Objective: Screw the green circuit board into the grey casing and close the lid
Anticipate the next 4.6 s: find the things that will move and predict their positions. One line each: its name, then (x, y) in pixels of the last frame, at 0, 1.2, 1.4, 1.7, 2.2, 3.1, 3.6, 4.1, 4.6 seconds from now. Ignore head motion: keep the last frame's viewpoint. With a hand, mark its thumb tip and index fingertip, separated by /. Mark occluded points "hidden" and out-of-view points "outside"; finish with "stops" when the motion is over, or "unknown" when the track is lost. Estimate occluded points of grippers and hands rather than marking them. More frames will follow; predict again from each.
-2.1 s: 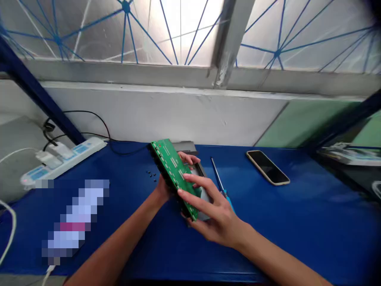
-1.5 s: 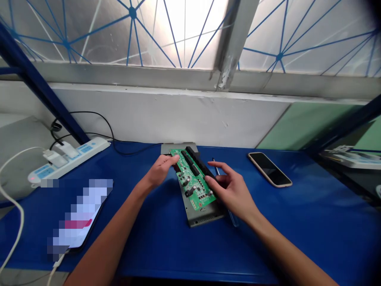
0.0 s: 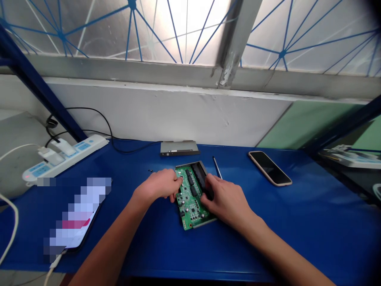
blue-handled screwdriver: (218, 171) (218, 171) (218, 171) (218, 171) (226, 191) (274, 172) (192, 160) (193, 160) (219, 147)
small black screw: hidden hidden hidden hidden hidden hidden hidden (157, 175) (173, 166)
left hand: (183, 183)/(174, 197) (179, 166)/(185, 167) (179, 166)/(185, 167) (180, 165)/(184, 164) (176, 164)/(183, 166) (160, 150)/(162, 154) (161, 151)/(162, 155) (163, 155)/(166, 156) (173, 170)/(175, 164)
right hand: (207, 193)/(208, 190) (200, 187)/(205, 191) (200, 187)/(205, 187) (202, 188)/(204, 186) (219, 174)/(227, 174) (235, 147)/(216, 163) (164, 151)/(163, 175) (171, 151)/(168, 174) (195, 138)/(189, 161)

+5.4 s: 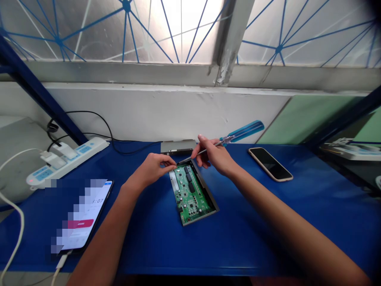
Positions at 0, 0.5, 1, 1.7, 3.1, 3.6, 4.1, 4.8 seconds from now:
blue-handled screwdriver: (221, 142) (222, 141) (204, 122) (197, 132) (195, 133) (195, 133) (189, 131) (195, 134)
left hand: (176, 167)/(177, 168) (177, 168)/(179, 168) (185, 166)/(184, 167) (180, 168)/(184, 164) (191, 190)/(187, 160) (194, 160)/(192, 160) (196, 155)/(193, 156) (197, 155)/(194, 155)
right hand: (198, 134)/(192, 158) (195, 137)/(193, 160) (189, 146)/(185, 148) (189, 150)/(189, 157) (188, 151)/(190, 158) (188, 150)/(196, 157) (189, 148)/(185, 146) (189, 147)/(196, 150)

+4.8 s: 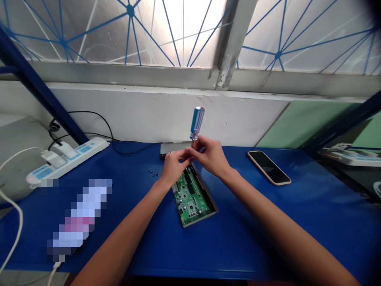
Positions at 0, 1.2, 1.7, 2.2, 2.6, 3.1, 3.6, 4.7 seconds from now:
right hand: (189, 149)/(196, 152) (190, 148)/(185, 145) (188, 146)/(194, 148) (189, 147)/(184, 145) (189, 147)/(192, 149) (186, 145)/(190, 146) (189, 144)/(188, 147) (190, 138)/(186, 138)

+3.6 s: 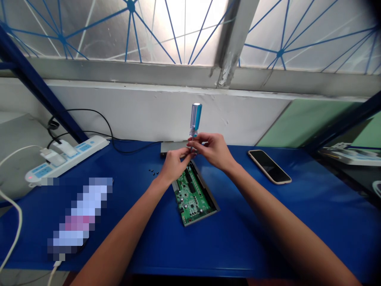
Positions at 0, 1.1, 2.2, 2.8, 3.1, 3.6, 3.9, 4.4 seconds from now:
green circuit board: (195, 193) (195, 193) (195, 193) (195, 193) (194, 196) (196, 201) (196, 201) (191, 200)
grey metal casing tray: (196, 193) (196, 193) (196, 193) (196, 193) (196, 195) (196, 203) (197, 203) (192, 203)
blue-handled screwdriver: (193, 133) (193, 133) (197, 133) (211, 124) (230, 117) (230, 118) (230, 118) (227, 121)
left hand: (197, 154)/(197, 154) (196, 154)/(197, 153) (194, 156)/(197, 153) (187, 162)/(191, 156) (202, 187)/(204, 173) (204, 189)/(196, 179) (200, 184)/(190, 180) (187, 177)/(187, 163)
right hand: (190, 143)/(189, 146) (192, 136)/(187, 137) (189, 137)/(189, 138) (204, 123)/(203, 126) (223, 110)/(220, 120) (222, 111)/(220, 122) (221, 112)/(219, 121) (219, 114)/(218, 120)

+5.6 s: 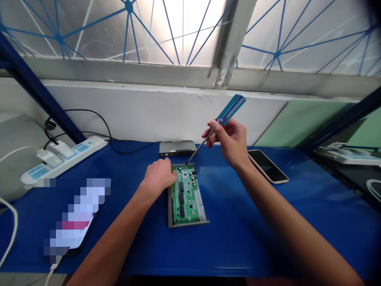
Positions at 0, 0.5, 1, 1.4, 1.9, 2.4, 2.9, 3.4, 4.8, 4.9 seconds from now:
blue-handled screwdriver: (217, 126) (185, 145) (179, 149) (197, 136) (206, 132) (205, 133) (208, 131) (208, 131) (184, 125) (181, 128)
small black screw: hidden hidden (151, 174) (164, 160) (170, 158) (170, 159) (172, 160) (172, 160) (176, 159) (176, 161)
left hand: (173, 171)/(167, 169) (151, 147)/(153, 152) (154, 148)/(155, 153) (160, 165)/(166, 158) (170, 160)/(169, 161) (170, 162)/(170, 164) (171, 162)/(171, 163) (170, 162)/(172, 163) (178, 161)/(177, 160) (178, 160)/(177, 160)
right hand: (210, 120)/(211, 127) (180, 143)/(181, 144) (176, 148)/(176, 149) (195, 131)/(194, 133) (203, 125)/(203, 129) (200, 128)/(200, 131) (202, 126)/(204, 129) (203, 126)/(203, 130) (172, 123)/(179, 131) (170, 128)/(178, 135)

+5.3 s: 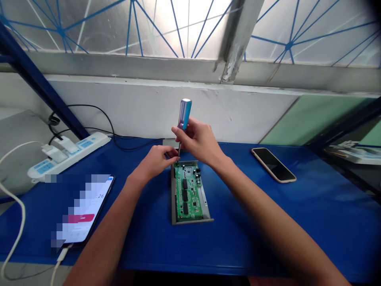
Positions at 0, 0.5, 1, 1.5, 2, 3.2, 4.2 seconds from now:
left hand: (179, 158)/(178, 159) (183, 158)/(178, 157) (180, 158)/(181, 158) (185, 157)/(183, 153) (185, 153)/(184, 156) (184, 151)/(184, 157) (187, 152)/(186, 157)
right hand: (170, 128)/(179, 134) (169, 130)/(177, 135) (177, 147)/(174, 146) (175, 146)/(179, 148) (175, 145)/(173, 142) (173, 143)/(174, 145) (174, 142)/(178, 146)

